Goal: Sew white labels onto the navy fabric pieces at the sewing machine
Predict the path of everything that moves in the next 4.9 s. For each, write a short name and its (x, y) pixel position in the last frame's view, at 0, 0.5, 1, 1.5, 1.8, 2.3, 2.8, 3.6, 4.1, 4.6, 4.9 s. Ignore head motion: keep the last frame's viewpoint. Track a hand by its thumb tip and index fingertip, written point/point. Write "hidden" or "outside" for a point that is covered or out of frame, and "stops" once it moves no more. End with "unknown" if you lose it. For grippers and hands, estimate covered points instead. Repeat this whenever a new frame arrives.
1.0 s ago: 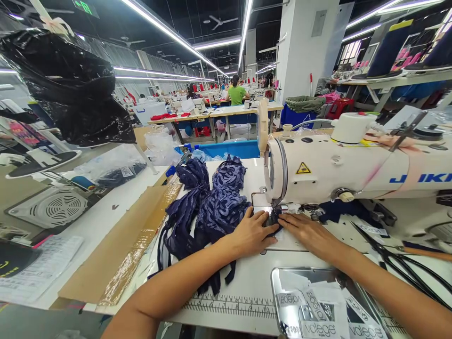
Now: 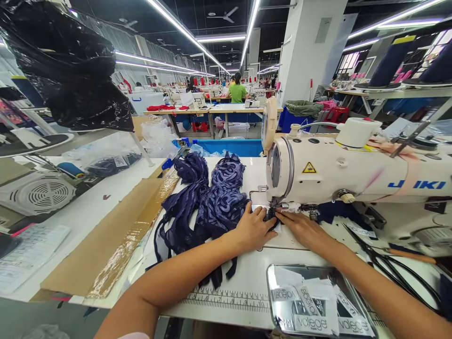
left hand: (278, 233)/(276, 219) (272, 236)/(270, 225) (248, 211)/(255, 212) (261, 219)/(266, 211) (270, 219)/(267, 221) (268, 225)/(272, 225) (265, 232)/(273, 224) (264, 225)/(264, 215) (262, 215)/(266, 208) stops
right hand: (293, 224)/(275, 214) (289, 221)/(275, 213) (284, 229)/(274, 223) (282, 227)/(273, 223) (283, 224)/(274, 221) (285, 228)/(274, 225) (286, 228)/(275, 224) (284, 219)/(278, 212) (300, 232)/(287, 230) (297, 231)/(288, 237) (295, 231)/(284, 234)

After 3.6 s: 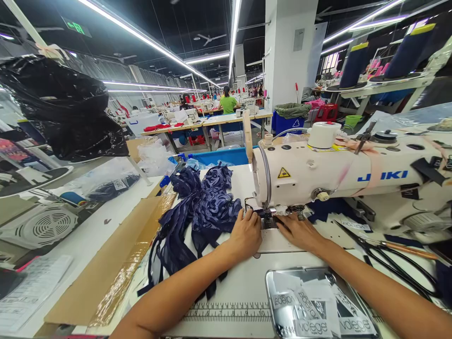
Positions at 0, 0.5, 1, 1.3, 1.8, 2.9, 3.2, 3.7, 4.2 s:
navy fabric piece: hidden hidden hidden hidden hidden (266, 256) (268, 248) (263, 247) (258, 240)
white printed label: hidden hidden hidden hidden hidden hidden hidden (292, 314) (262, 259)
left hand: (259, 231)/(260, 221) (257, 221)/(261, 214) (257, 221)/(262, 214) (258, 219)/(262, 212) (258, 216)/(261, 212) (262, 247)/(266, 250) (274, 251)/(271, 253) (270, 247)/(272, 250) (270, 241)/(258, 253)
right hand: (279, 223)/(274, 216) (296, 235)/(283, 234) (292, 234)/(285, 241) (291, 234)/(281, 238) (289, 231)/(279, 234) (310, 256)/(310, 264) (317, 308)/(320, 318) (310, 325)/outside (269, 247)/(278, 252)

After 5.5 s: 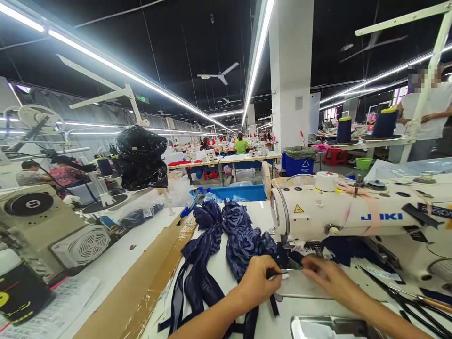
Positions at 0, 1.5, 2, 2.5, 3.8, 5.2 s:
navy fabric piece: (273, 274) (268, 296) (291, 282) (294, 269) (288, 273) (289, 268)
left hand: (286, 276)/(282, 281) (275, 303)/(283, 310) (285, 279)/(287, 289) (295, 275)/(290, 280) (289, 281)/(285, 287) (289, 279)/(288, 281)
right hand: (305, 265)/(304, 270) (262, 266)/(259, 269) (330, 252)/(332, 255) (338, 233)/(331, 231) (306, 270)/(307, 280) (297, 269)/(301, 280)

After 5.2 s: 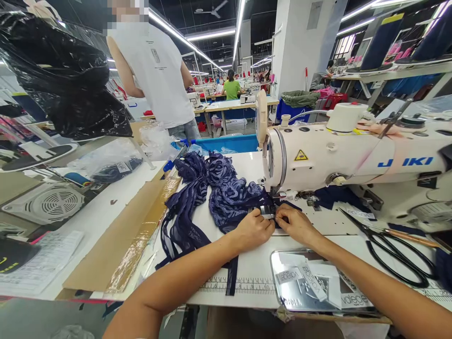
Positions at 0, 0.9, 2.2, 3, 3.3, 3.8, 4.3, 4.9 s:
navy fabric piece: (270, 216) (273, 218) (271, 208) (272, 206) (271, 205) (273, 205) stops
left hand: (269, 225)/(268, 226) (270, 228)/(266, 232) (272, 220)/(276, 214) (273, 217)/(275, 211) (273, 216)/(275, 209) (269, 218)/(273, 214) (265, 214)/(268, 205) (272, 214)/(271, 215)
right hand: (278, 217)/(280, 225) (283, 229)/(275, 230) (293, 216)/(276, 210) (293, 213)/(275, 207) (291, 211)/(275, 205) (289, 209)/(276, 204) (282, 217)/(274, 213) (286, 215)/(276, 215)

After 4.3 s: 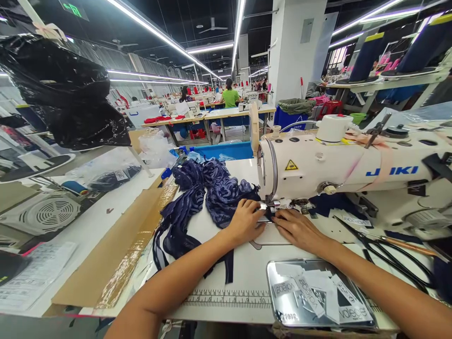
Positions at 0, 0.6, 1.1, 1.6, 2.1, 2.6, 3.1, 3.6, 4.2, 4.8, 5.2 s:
navy fabric piece: hidden hidden hidden hidden hidden hidden hidden (245, 243) (245, 243) (253, 236) (278, 239)
left hand: (262, 222)/(265, 214) (269, 223)/(268, 224) (261, 231)/(270, 223) (260, 231)/(268, 218) (260, 221)/(257, 216) (260, 214)/(262, 209) (260, 213)/(262, 208) (262, 210)/(263, 206) (252, 214)/(254, 211) (250, 229)/(249, 232) (280, 238)/(278, 240)
right hand: (278, 226)/(270, 221) (282, 224)/(272, 224) (283, 224)/(273, 223) (277, 226)/(272, 219) (278, 220)/(274, 209) (297, 227)/(287, 229) (293, 225)/(286, 233) (288, 225)/(280, 231) (298, 215)/(288, 217) (301, 225)/(296, 226) (318, 285)/(313, 281)

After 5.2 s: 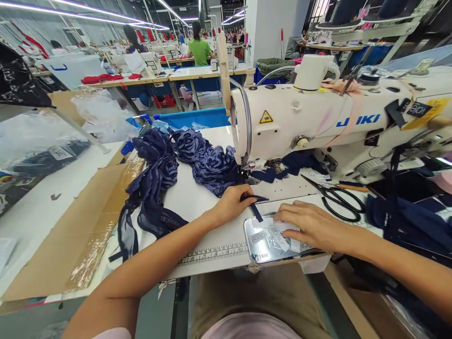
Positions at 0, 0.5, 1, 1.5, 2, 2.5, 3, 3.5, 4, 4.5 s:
navy fabric piece: (251, 201) (248, 204) (241, 200) (239, 198) (240, 202) (217, 203) (225, 193) (244, 195) (244, 196) (235, 202)
white printed label: hidden (275, 239) (249, 222) (245, 195) (246, 194) (229, 202) hidden hidden hidden hidden
small navy fabric tab: hidden hidden hidden hidden hidden hidden hidden (290, 161) (285, 160) (244, 183)
left hand: (253, 200)/(251, 202) (254, 203)/(250, 207) (254, 202)/(246, 206) (253, 198)/(246, 203) (251, 196)/(245, 201) (232, 206)/(225, 209) (221, 192)/(223, 199) (243, 190)/(241, 198) (242, 197)/(239, 201) (234, 204)/(230, 207)
right hand: (283, 231)/(280, 229) (292, 240)/(287, 247) (257, 209)/(255, 211) (248, 191)/(248, 190) (246, 191)/(252, 197) (238, 202)/(231, 188) (247, 188)/(242, 188) (299, 168)/(291, 165) (297, 169)/(285, 167) (251, 194)/(242, 194)

